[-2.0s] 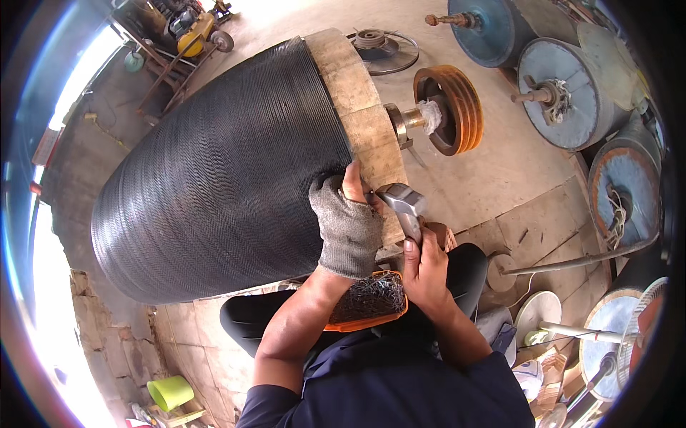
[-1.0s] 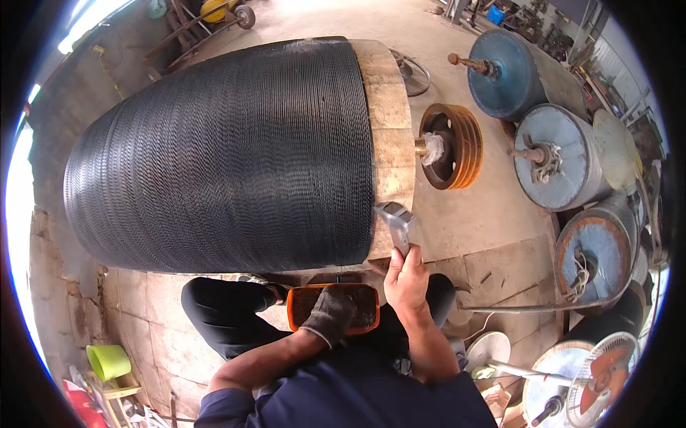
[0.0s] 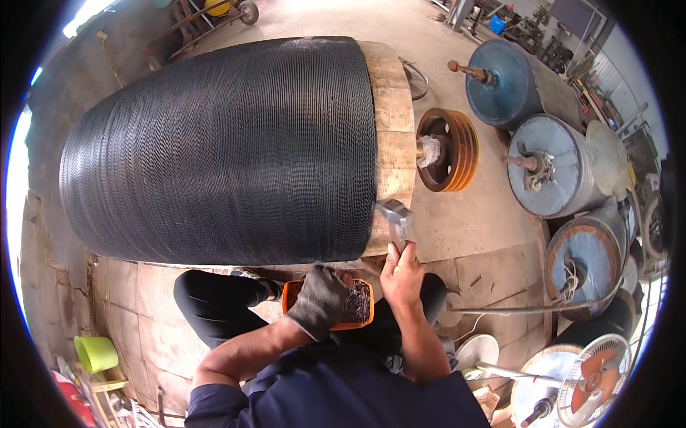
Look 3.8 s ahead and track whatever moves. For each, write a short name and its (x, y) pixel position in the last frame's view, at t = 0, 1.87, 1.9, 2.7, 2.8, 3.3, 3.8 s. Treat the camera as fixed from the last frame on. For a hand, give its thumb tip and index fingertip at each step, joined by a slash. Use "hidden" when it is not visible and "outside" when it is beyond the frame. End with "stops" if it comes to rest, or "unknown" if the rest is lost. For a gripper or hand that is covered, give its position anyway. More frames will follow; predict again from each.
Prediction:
steel hammer: (397, 223) (396, 231) (393, 227) (419, 244) (395, 219) (434, 264) (408, 236)
left hand: (348, 278)/(340, 278) (366, 214)/(371, 170) (366, 215)/(369, 168) (339, 298)/(333, 300) (338, 296)/(331, 299) (340, 300)/(334, 300) (348, 298)/(343, 299)
right hand: (392, 247)/(401, 245) (390, 255)/(400, 249) (390, 254)/(400, 248) (396, 258)/(401, 254) (390, 247)/(393, 247) (407, 264)/(404, 257) (396, 261)/(403, 250)

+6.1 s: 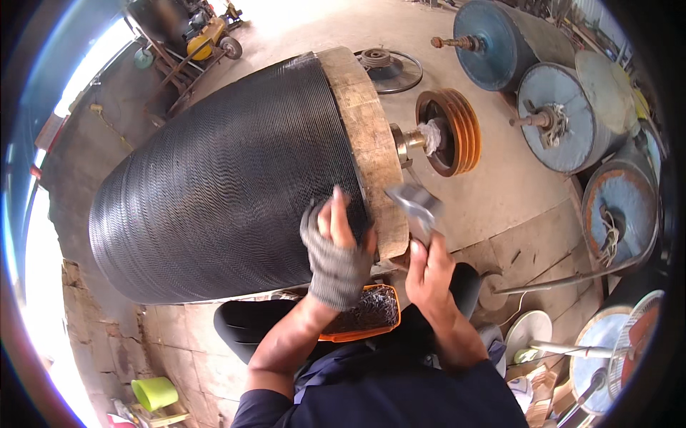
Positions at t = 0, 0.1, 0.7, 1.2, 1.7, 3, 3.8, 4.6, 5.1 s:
steel hammer: (418, 214) (414, 218) (482, 263) (403, 201) (463, 245) (402, 229) (401, 231) (433, 249) (399, 219)
left hand: (365, 237)/(345, 199) (369, 253)/(360, 219) (383, 308)/(378, 305) (384, 305)/(380, 307) (300, 195)/(299, 175) (355, 218)/(354, 192) (365, 216)/(354, 177) (379, 311)/(375, 305) (375, 311)/(370, 310)
right hand: (410, 242)/(417, 231) (406, 241)/(412, 229) (426, 261)/(425, 251) (404, 238)/(406, 240) (429, 262)/(426, 257) (403, 260)/(413, 251) (397, 257)/(408, 244) (411, 259)/(414, 250) (398, 249)/(407, 247)

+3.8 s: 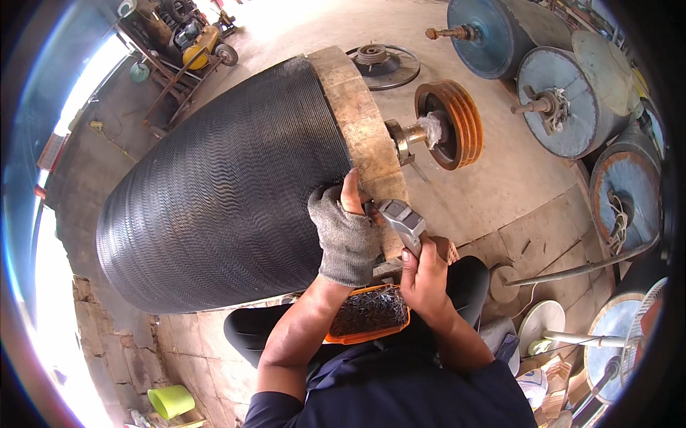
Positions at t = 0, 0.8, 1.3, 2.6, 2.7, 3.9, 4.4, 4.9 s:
steel hammer: (405, 226) (439, 243) (403, 214) (425, 225) (430, 226) (457, 322) (420, 284) (405, 268)
large wooden drum wrapped in black toothed strips: (254, 189) (254, 189) (254, 189) (273, 186) (274, 196) (259, 206) (235, 206) (238, 199)
left hand: (366, 213)/(351, 172) (388, 310)/(383, 304) (384, 310)/(380, 309) (316, 214)/(318, 188) (312, 218)/(315, 192) (314, 167)/(313, 155) (318, 165)/(309, 162) (312, 172)/(310, 160)
right hand: (402, 253)/(413, 240) (416, 255)/(419, 245) (404, 245)/(412, 242) (419, 251)/(428, 237) (421, 248)/(429, 240) (443, 353)/(450, 346) (414, 324)/(421, 321) (404, 295)/(413, 281)

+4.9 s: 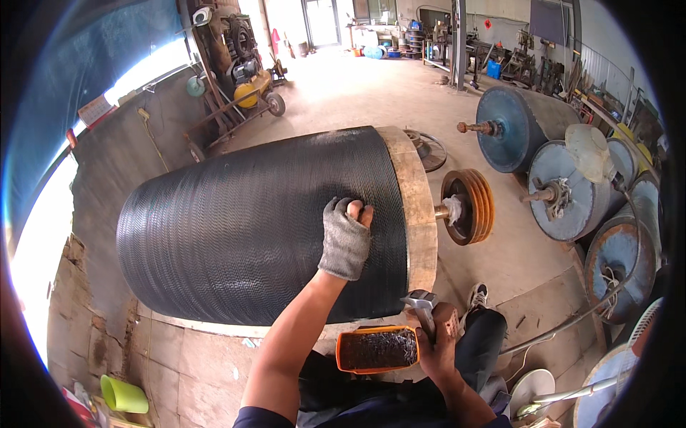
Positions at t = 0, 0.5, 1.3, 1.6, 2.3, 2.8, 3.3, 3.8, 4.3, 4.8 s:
steel hammer: (422, 310) (441, 280) (435, 269) (435, 263) (433, 264) (482, 293) (436, 271) (489, 302) (439, 270) (482, 307)
large wooden drum wrapped in black toothed strips: (279, 229) (296, 227) (300, 230) stops
left hand: (366, 217)/(367, 207) (371, 228)/(383, 211) (397, 259)/(403, 228) (403, 260)/(400, 219) (401, 339)/(401, 323) (391, 350)/(387, 352) (396, 350)/(393, 350) (368, 255)/(376, 239) (367, 239)/(379, 219) (362, 224)/(373, 206)
right hand: (418, 333)/(427, 323) (438, 306)/(445, 298) (438, 294)/(439, 290) (439, 289)/(444, 280) (437, 288)/(440, 286) (454, 301)/(451, 293) (432, 295)/(436, 293) (449, 300)/(447, 298) (437, 295)/(443, 295) (450, 296)/(450, 290)

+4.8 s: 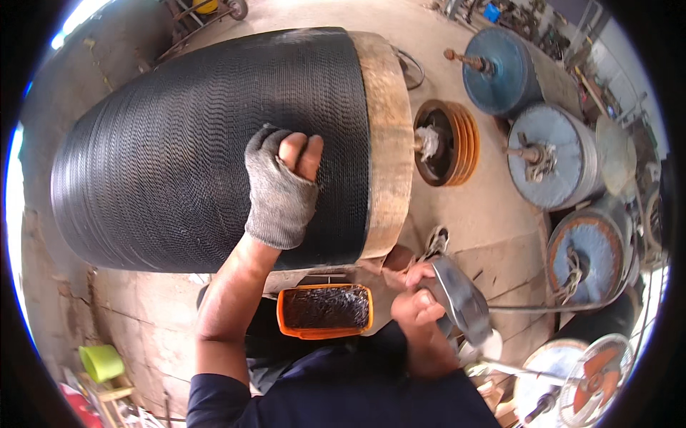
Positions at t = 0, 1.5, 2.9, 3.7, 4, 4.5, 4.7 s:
steel hammer: (452, 297) (436, 246) (457, 256) (399, 223) (395, 228) (394, 218) (395, 211)
left hand: (305, 159)/(321, 136) (359, 266)/(363, 235) (342, 274)/(343, 270) (287, 169)/(303, 146) (347, 215)/(357, 188) (359, 205)/(362, 165) (360, 201)/(358, 157)
right hand: (416, 276)/(415, 262) (414, 260)/(419, 247) (411, 254)/(415, 252) (391, 250)/(401, 247) (392, 260)/(400, 254) (393, 254)/(402, 247) (394, 248)/(404, 243)

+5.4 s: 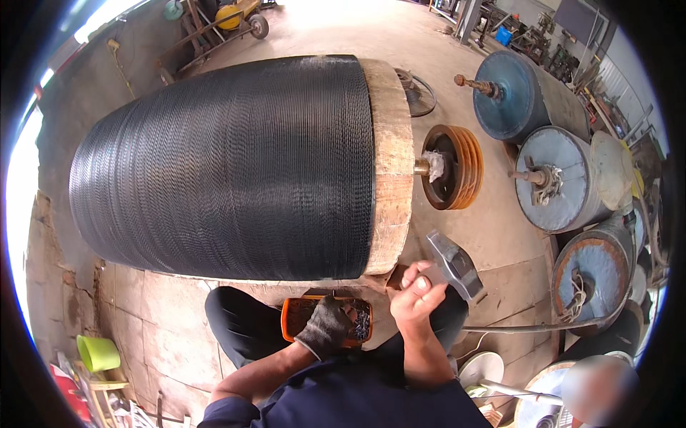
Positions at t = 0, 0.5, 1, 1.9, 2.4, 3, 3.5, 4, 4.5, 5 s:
steel hammer: (451, 270) (404, 222) (474, 286) (419, 233) (394, 244) (395, 234) (395, 228) (414, 242) (425, 246) (413, 235)
left hand: (355, 324)/(351, 316) (360, 330)/(353, 320) (362, 321)/(362, 302) (307, 197)/(318, 178) (354, 230)/(364, 208) (363, 222)/(373, 186) (367, 227)/(362, 180) (353, 325)/(347, 321) (350, 323)/(346, 317) (357, 328)/(352, 319)
right hand: (404, 263)/(408, 258) (398, 258)/(403, 260) (418, 270)/(420, 267) (404, 263)/(407, 261) (396, 272)/(406, 264) (392, 270)/(404, 261) (400, 262)/(407, 256) (399, 262)/(406, 258) (411, 272)/(407, 269) (406, 260)/(409, 258)

